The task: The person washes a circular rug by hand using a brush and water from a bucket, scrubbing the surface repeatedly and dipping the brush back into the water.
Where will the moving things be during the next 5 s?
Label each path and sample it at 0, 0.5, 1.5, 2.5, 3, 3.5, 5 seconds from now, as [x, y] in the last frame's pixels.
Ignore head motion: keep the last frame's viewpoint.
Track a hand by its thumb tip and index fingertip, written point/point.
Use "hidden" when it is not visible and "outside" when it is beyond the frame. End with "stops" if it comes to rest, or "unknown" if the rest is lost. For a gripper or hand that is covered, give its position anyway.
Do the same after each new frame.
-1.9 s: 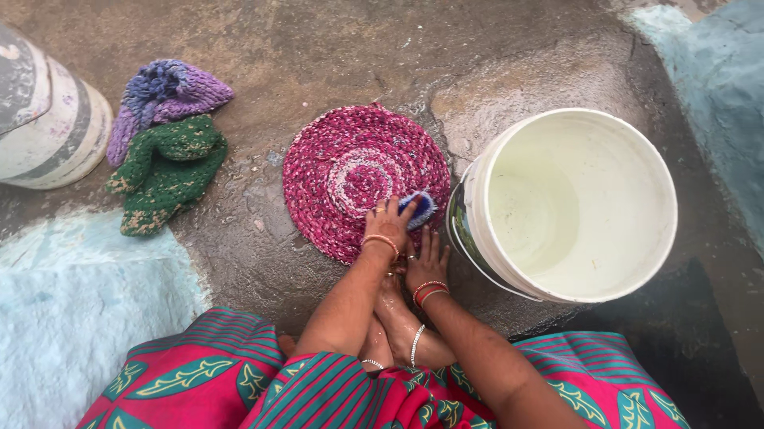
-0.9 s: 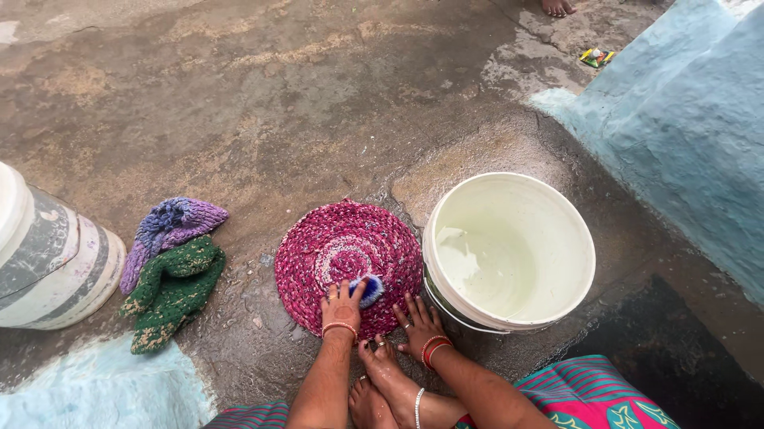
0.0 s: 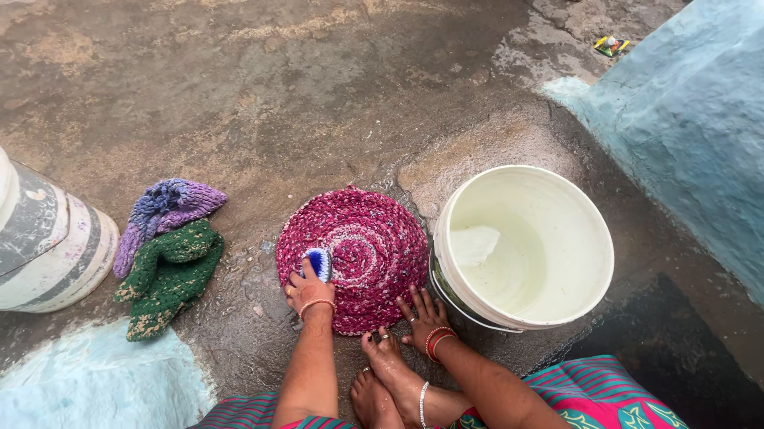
blue and white scrub brush: [315, 267] [389, 277] [373, 251] [301, 229] [380, 205] [293, 232] [287, 258]
left hand: [334, 286]/[305, 259] [377, 293]/[385, 264] [364, 263]/[374, 243] [314, 246]/[301, 224] [373, 228]/[387, 208] [303, 254]/[289, 226] [300, 283]/[282, 256]

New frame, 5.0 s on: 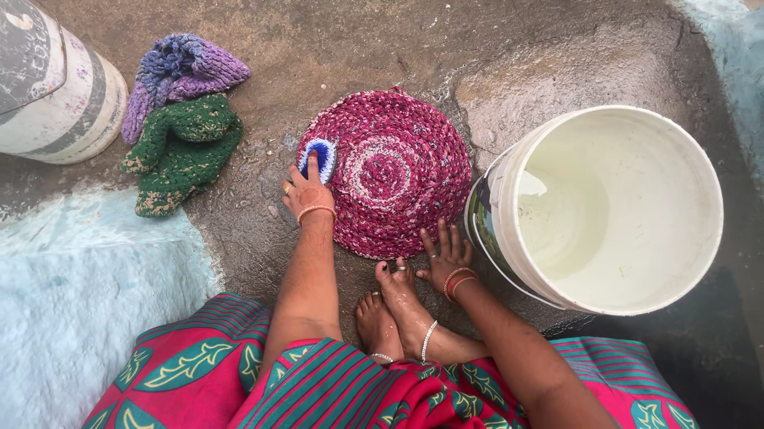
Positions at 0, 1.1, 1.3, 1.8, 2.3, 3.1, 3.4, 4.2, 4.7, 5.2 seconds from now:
blue and white scrub brush: [318, 162] [412, 218] [412, 218] [415, 193] [365, 171] [441, 189] [335, 148] [417, 195] [342, 150] [442, 203]
left hand: [325, 188]/[310, 155] [388, 159]/[385, 151] [394, 155]/[397, 150] [419, 229]/[420, 187] [372, 191]/[366, 165] [419, 202]/[445, 187] [355, 172]/[347, 140] [388, 171]/[401, 161] [365, 153]/[374, 127] [433, 232]/[455, 219]
right hand: [418, 273]/[423, 229] [629, 137]/[609, 159] [461, 140]/[466, 160] [485, 159]/[485, 134] [484, 165]/[489, 131] [474, 172]/[481, 134] stops

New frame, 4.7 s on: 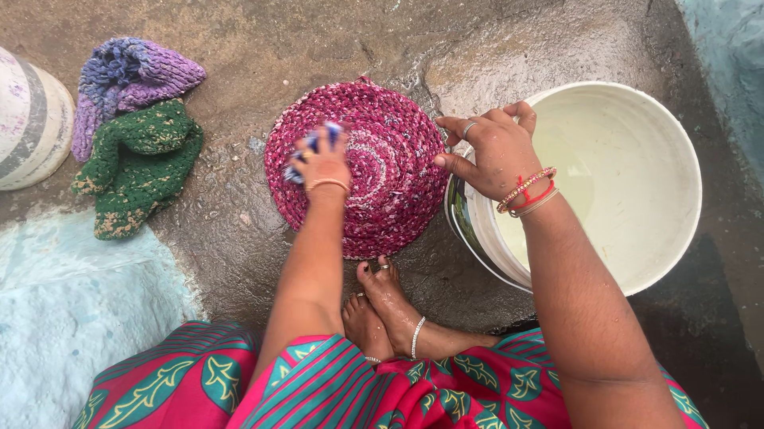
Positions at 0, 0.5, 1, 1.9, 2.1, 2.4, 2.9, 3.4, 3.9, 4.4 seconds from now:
blue and white scrub brush: [313, 153] [418, 198] [300, 173] [274, 191] [304, 181] [416, 209] [293, 184] [369, 132] [306, 154] [361, 168]
left hand: [336, 154]/[343, 127] [411, 228]/[432, 212] [331, 197]/[318, 166] [294, 207]/[279, 180] [321, 210]/[319, 174] [403, 237]/[430, 221] [310, 204]/[305, 173] [354, 157]/[384, 137] [320, 173]/[310, 153] [363, 195]/[376, 165]
right hand: [434, 163]/[440, 123] [435, 165]/[439, 125] [434, 163]/[439, 125] [429, 158]/[435, 126] [429, 160]/[434, 127] [431, 163]/[435, 133] [430, 162]/[432, 130] [419, 168]/[424, 130] stops

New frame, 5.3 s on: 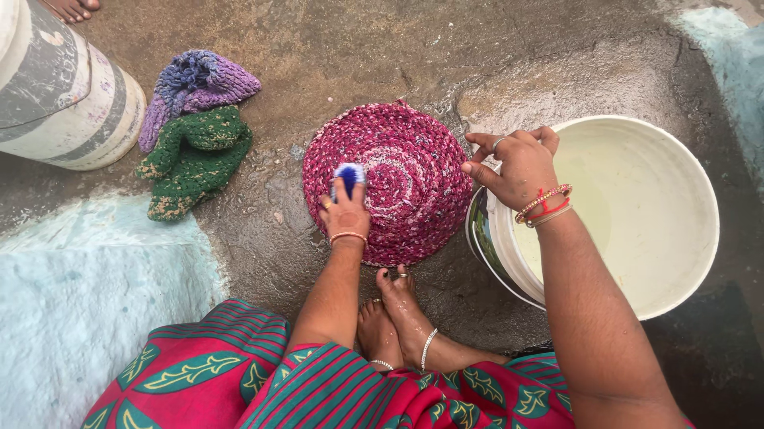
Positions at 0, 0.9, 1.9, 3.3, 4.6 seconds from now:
blue and white scrub brush: [347, 185] [317, 190] [338, 163] [377, 228] [388, 191]
left hand: [365, 213]/[359, 180] [334, 213]/[326, 186] [351, 198]/[348, 166] [411, 263]/[411, 228] [388, 216]/[390, 175]
right hand: [463, 171]/[467, 140] [461, 171]/[465, 142] [463, 167]/[470, 142] [482, 173]/[486, 154] [602, 191]/[594, 193]

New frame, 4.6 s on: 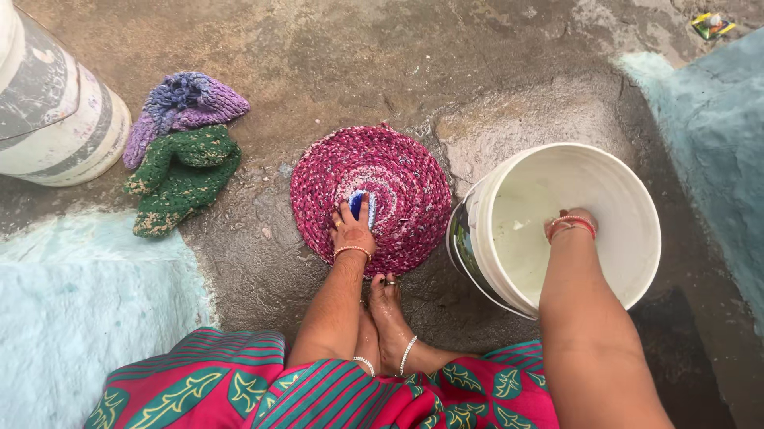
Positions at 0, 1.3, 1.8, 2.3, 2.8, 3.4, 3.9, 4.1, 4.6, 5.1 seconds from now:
blue and white scrub brush: [362, 210] [317, 193] [380, 198] [381, 209] [314, 203] [396, 234] [299, 216] [375, 217] [291, 216] [403, 236]
left hand: [363, 235]/[364, 194] [334, 211]/[318, 182] [374, 220]/[386, 196] [386, 237]/[385, 203] [330, 222]/[313, 193] [388, 248]/[407, 230] [324, 237]/[299, 207] [373, 242]/[378, 211] [299, 229]/[288, 200] [388, 254]/[412, 233]
right hand: [555, 207]/[549, 210] [464, 160]/[467, 150] stops

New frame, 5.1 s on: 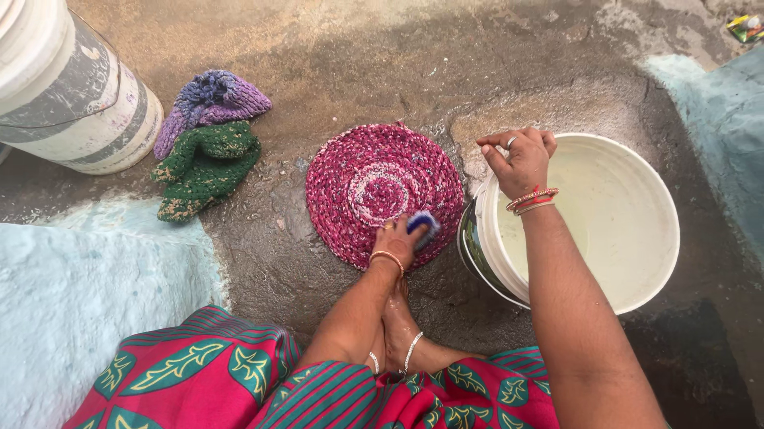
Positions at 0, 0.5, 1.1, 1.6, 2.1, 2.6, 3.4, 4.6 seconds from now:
blue and white scrub brush: [419, 230] [371, 222] [336, 222] [337, 222] [334, 213] [402, 211] [409, 216] [388, 198]
left hand: [403, 246]/[428, 227] [379, 250]/[371, 213] [349, 249]/[334, 214] [351, 251]/[334, 216] [358, 223]/[330, 202] [381, 230]/[407, 208] [391, 232]/[414, 211] [374, 215]/[388, 193]

